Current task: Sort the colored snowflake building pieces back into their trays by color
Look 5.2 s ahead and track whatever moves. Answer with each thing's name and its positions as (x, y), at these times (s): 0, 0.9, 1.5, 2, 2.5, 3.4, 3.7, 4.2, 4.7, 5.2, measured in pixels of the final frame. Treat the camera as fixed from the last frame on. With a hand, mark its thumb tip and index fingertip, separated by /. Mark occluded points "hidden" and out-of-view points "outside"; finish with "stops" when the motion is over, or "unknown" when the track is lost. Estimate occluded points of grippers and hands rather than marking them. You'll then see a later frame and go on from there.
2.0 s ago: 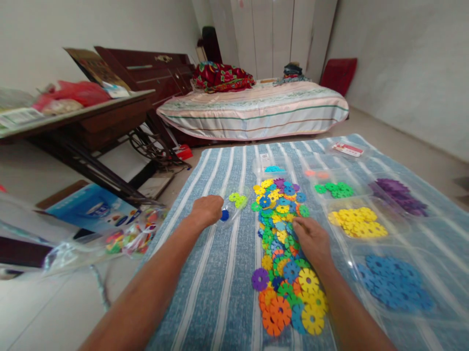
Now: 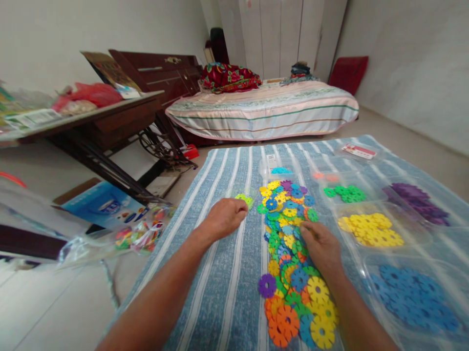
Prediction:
left hand: (242, 215)/(245, 220) (262, 243)/(264, 243) (222, 211)/(229, 212) (227, 213)/(234, 211) (236, 209)/(240, 212) (299, 242)/(296, 236) (294, 239)/(290, 240) (278, 226)/(277, 230) (283, 226)/(284, 229) (285, 232)/(289, 231)
right hand: (303, 229)/(300, 227) (303, 228)/(300, 226) (303, 229)/(299, 227) (303, 229)/(300, 227) (303, 228)/(300, 226) (314, 220)/(302, 220) (308, 221)/(300, 221) stops

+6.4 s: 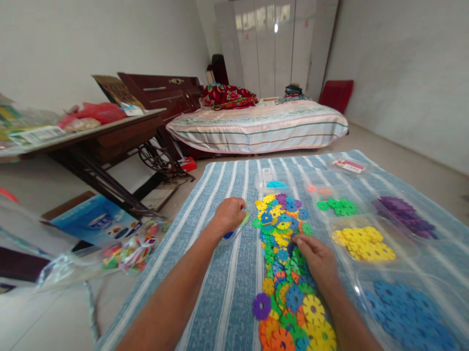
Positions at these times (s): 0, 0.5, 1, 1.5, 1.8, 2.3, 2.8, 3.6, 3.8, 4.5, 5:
small dark blue snowflake piece: (292, 248) (292, 248) (292, 248) (292, 248) (292, 248) (292, 248) (292, 248) (296, 252) (286, 245) (254, 222) hidden
left hand: (243, 213)/(247, 214) (260, 191)/(262, 189) (235, 216)/(237, 214) (232, 226)/(231, 226) (241, 201)/(240, 203) (270, 230)/(269, 234) (264, 314)/(259, 303) (293, 262)/(295, 251) (295, 259)/(298, 254) (257, 229)/(259, 226) (224, 229)/(225, 229)
right hand: (297, 240)/(294, 239) (296, 241)/(293, 240) (296, 242)/(293, 241) (296, 242)/(293, 241) (295, 241)/(292, 240) (298, 240)/(294, 240) (301, 246)/(299, 241) (307, 242)/(306, 238) stops

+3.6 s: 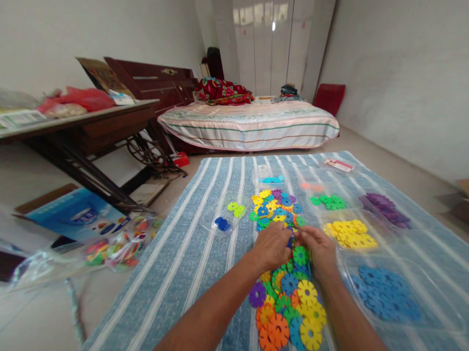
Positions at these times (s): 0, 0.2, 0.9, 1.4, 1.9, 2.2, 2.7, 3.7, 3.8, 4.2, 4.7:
large purple snowflake piece: (257, 294) (257, 294) (257, 294) (257, 294) (257, 294) (257, 294) (253, 281) hidden hidden hidden hidden
small dark blue snowflake piece: (290, 242) (281, 235) (251, 214) hidden hidden hidden hidden hidden hidden hidden hidden
left hand: (287, 251)/(290, 241) (289, 248)/(292, 244) (254, 221)/(256, 218) (221, 222)/(222, 222) (224, 219)/(225, 219) (250, 270)/(249, 270) (254, 280)/(252, 283) (304, 221)/(302, 224) (285, 241)/(283, 246) (278, 333)/(270, 279) (288, 337)/(285, 283)

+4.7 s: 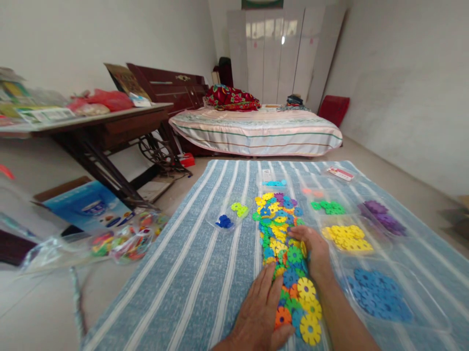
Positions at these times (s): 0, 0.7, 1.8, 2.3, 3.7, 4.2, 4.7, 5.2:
left hand: (284, 330)/(283, 278) (293, 299)/(289, 262) (292, 258)/(291, 253) (273, 239)/(276, 240) (263, 237)/(266, 232) (265, 238)/(268, 237) (268, 238)/(269, 238) (269, 240)/(269, 239)
right hand: (307, 230)/(297, 230) (307, 229)/(296, 228) (303, 231)/(292, 229) (286, 236)/(283, 231) (288, 259)/(287, 251) (292, 258)/(290, 256) (289, 262)/(293, 263) (294, 259)/(299, 266)

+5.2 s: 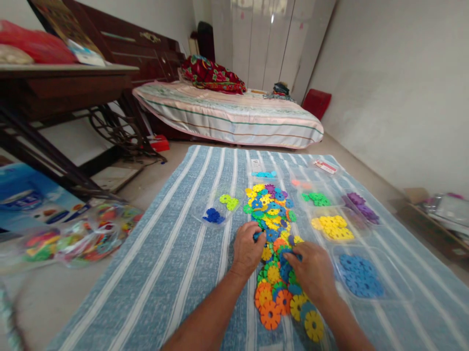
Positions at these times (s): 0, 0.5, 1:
large blue snowflake piece: (289, 254) (340, 253) hidden
right hand: (287, 252)/(292, 258) (325, 245)/(326, 248) (283, 248)/(285, 243)

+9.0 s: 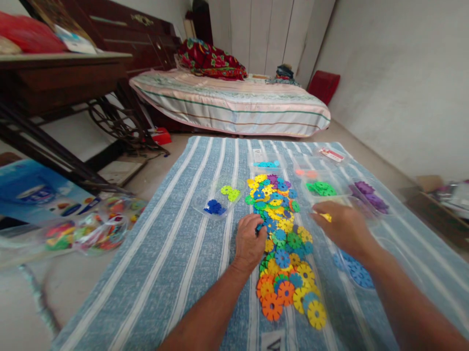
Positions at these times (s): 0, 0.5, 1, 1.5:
right hand: (314, 211)/(312, 210) (296, 244)/(297, 246) (321, 203)/(320, 211) (283, 242)/(281, 238)

